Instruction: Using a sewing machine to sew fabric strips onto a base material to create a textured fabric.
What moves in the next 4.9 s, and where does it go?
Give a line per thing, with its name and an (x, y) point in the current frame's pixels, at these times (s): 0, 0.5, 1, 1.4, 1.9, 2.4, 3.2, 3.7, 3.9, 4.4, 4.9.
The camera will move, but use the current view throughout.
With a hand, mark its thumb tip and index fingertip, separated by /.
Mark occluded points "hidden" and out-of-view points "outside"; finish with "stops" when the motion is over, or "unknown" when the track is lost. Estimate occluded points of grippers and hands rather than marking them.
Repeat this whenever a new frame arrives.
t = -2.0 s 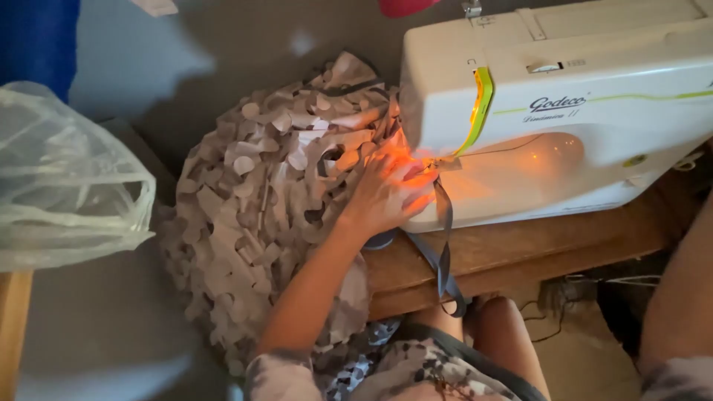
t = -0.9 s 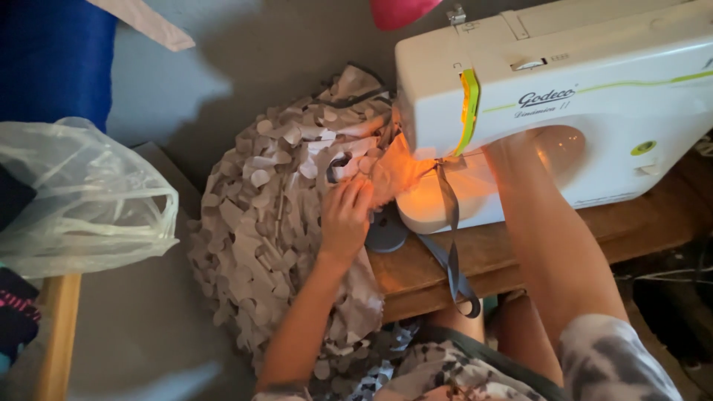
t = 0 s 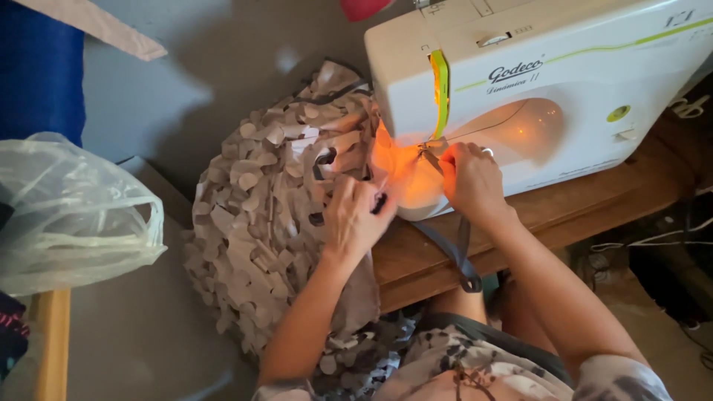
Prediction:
left hand: (395, 192)/(373, 200) (394, 159)/(390, 172) (403, 164)/(396, 175) (400, 170)/(396, 171) (382, 175)/(375, 175) (369, 176)/(365, 165) (371, 180)/(376, 178) (394, 172)/(382, 172) (388, 178)/(387, 183) (397, 191)/(403, 194) (391, 192)/(398, 193)
right hand: (447, 164)/(449, 162) (447, 178)/(431, 161) (441, 183)/(426, 166) (442, 183)/(426, 165) (442, 182)/(426, 166) (434, 169)/(427, 162) (412, 166)/(417, 169) (407, 164)/(415, 168) (414, 165)/(417, 169) (415, 171)/(413, 173) (408, 172)/(412, 174)

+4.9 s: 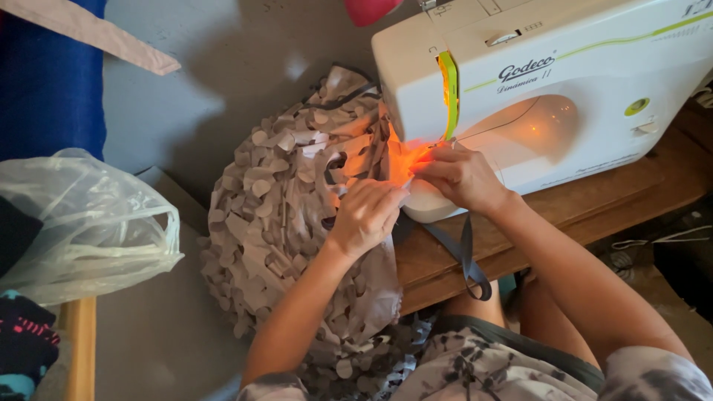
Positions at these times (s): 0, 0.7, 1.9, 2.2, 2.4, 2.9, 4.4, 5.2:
dark gray ribbon strip: (467, 229) (471, 229) (478, 224) (482, 223) (475, 226) (460, 228) (452, 228) (450, 228)
left hand: (399, 194)/(406, 195) (430, 192)/(427, 195) (414, 184)/(417, 182) (419, 186)/(426, 188) (419, 180)/(422, 181) (434, 188)/(433, 193) (433, 178)/(431, 161) (436, 179)/(435, 156)
right hand: (416, 174)/(420, 176) (440, 181)/(449, 168) (434, 163)/(444, 162) (453, 164)/(458, 157) (451, 170)/(452, 165) (454, 174)/(449, 168) (442, 172)/(458, 184) (440, 173)/(458, 184)

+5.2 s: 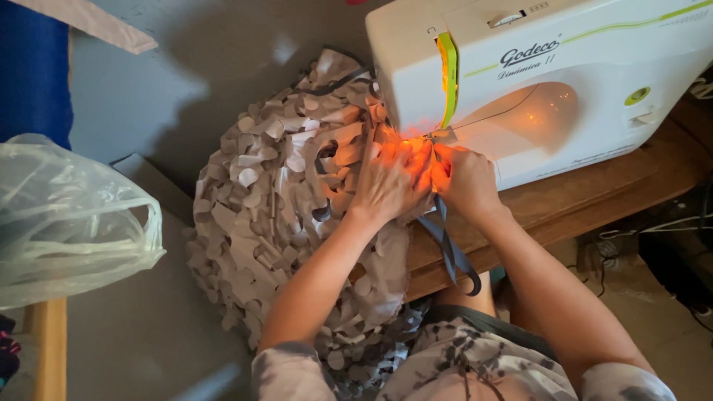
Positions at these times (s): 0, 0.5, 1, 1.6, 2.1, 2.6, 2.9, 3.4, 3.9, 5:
dark gray ribbon strip: (443, 224) (443, 225) (441, 224) (437, 227) (433, 215) (433, 215) (433, 215) (436, 239) (431, 230) (439, 227)
left hand: (430, 173)/(429, 149) (437, 170)/(426, 151) (432, 171)/(419, 160) (427, 172)/(421, 155) (427, 174)/(412, 161) (421, 172)/(412, 159) (422, 172)/(412, 159) (421, 175)/(417, 153) (425, 173)/(411, 146) (414, 173)/(410, 150)
right hand: (433, 166)/(452, 178) (434, 166)/(452, 178) (428, 181)/(449, 180) (428, 178)/(437, 179) (471, 127)/(468, 132) (460, 90)/(459, 93) (437, 119)/(440, 114) (425, 181)/(428, 165) (422, 184)/(430, 168) (423, 175)/(427, 158)

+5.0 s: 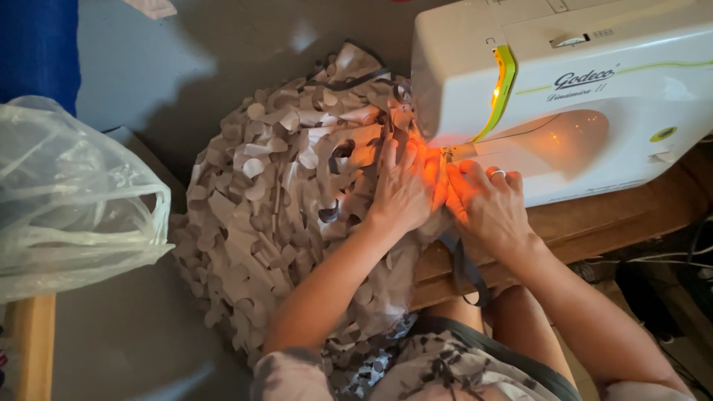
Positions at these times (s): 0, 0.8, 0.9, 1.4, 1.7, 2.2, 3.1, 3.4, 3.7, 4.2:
beige fabric with petal cutouts: (297, 203) (298, 211) (299, 211) (312, 225) (311, 220) (327, 216) (345, 233) (342, 227) (333, 223) (330, 223)
dark gray ribbon strip: (457, 243) (470, 245) (469, 245) (476, 226) (469, 223) (470, 220) (469, 224) (468, 217) (472, 215) (476, 219)
left hand: (436, 184)/(434, 160) (442, 203)/(432, 178) (437, 213)/(429, 188) (412, 220)/(414, 193) (409, 185)/(388, 149) (366, 192)/(328, 173) (466, 249)/(471, 245) (478, 251)/(480, 251) (478, 252)/(482, 248) (447, 190)/(492, 180)
right hand: (446, 188)/(452, 171) (455, 192)/(460, 180) (456, 196)/(463, 183) (474, 218)/(482, 204) (436, 242)/(444, 240) (469, 266)/(465, 261) (467, 219)/(478, 214) (473, 228)/(473, 216) (475, 226)/(472, 220) (480, 229)/(480, 214)

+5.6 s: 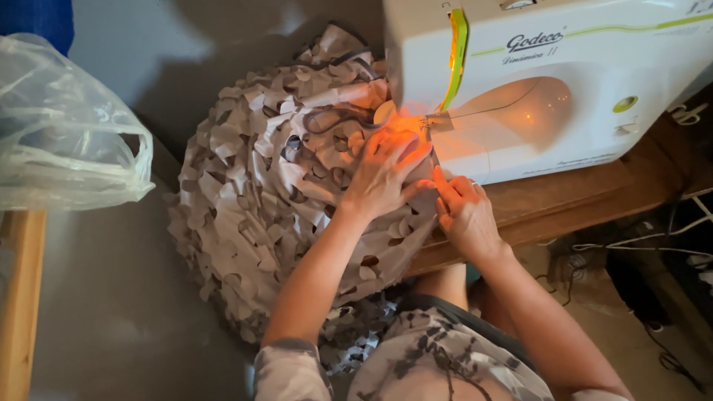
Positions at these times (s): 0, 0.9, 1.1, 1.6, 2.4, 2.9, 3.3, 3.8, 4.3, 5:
beige fabric with petal cutouts: (295, 184) (289, 183) (288, 183) (283, 184) (280, 186) (285, 189) (287, 201) (290, 203) (290, 199) (288, 197)
dark gray ribbon strip: (436, 164) (434, 194) (432, 191) (433, 210) (438, 214) (442, 190) (463, 205) (489, 240) (446, 189) (450, 180)
left hand: (436, 186)/(428, 151) (425, 183)/(419, 154) (423, 184)/(417, 154) (412, 188)/(407, 170) (423, 197)/(412, 172) (382, 240)/(371, 240) (399, 238)/(398, 236) (362, 223)/(368, 220) (395, 241)/(388, 231) (427, 196)/(442, 174)
right hand: (441, 194)/(433, 170) (420, 187)/(428, 156) (414, 183)/(426, 156) (421, 168)/(423, 143) (423, 157)/(421, 134) (437, 201)/(441, 191) (465, 235)/(457, 231) (524, 331)/(521, 343) (431, 187)/(452, 168) (453, 183)/(454, 175)

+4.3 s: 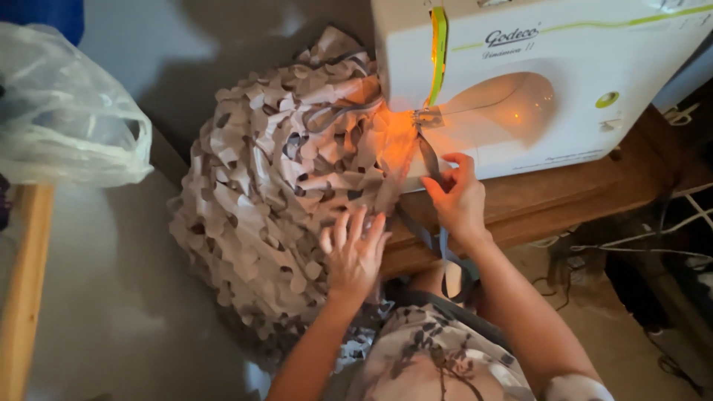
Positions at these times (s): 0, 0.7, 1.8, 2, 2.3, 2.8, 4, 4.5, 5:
beige fabric with petal cutouts: (287, 189) (285, 186) (288, 179) (289, 178) (288, 184) (296, 184) (299, 184) (303, 183) (306, 180)
dark gray ribbon strip: (439, 184) (442, 174) (443, 199) (448, 202) (442, 197) (449, 200) (449, 183) (446, 178) (443, 186)
left hand: (388, 232)/(381, 222) (418, 187)/(432, 165) (428, 159)/(443, 161) (428, 159)/(443, 163) (419, 183)/(413, 170) (399, 217)/(404, 211) (428, 201)/(413, 166) (432, 175)/(440, 174) (436, 178)/(442, 177)
right hand: (424, 181)/(445, 163) (445, 177)/(445, 169) (446, 183)/(436, 192) (447, 192)/(437, 196) (439, 197)/(433, 195) (442, 196)/(443, 186) (438, 189)/(430, 189) (450, 184)/(448, 185) (435, 186)/(442, 178)

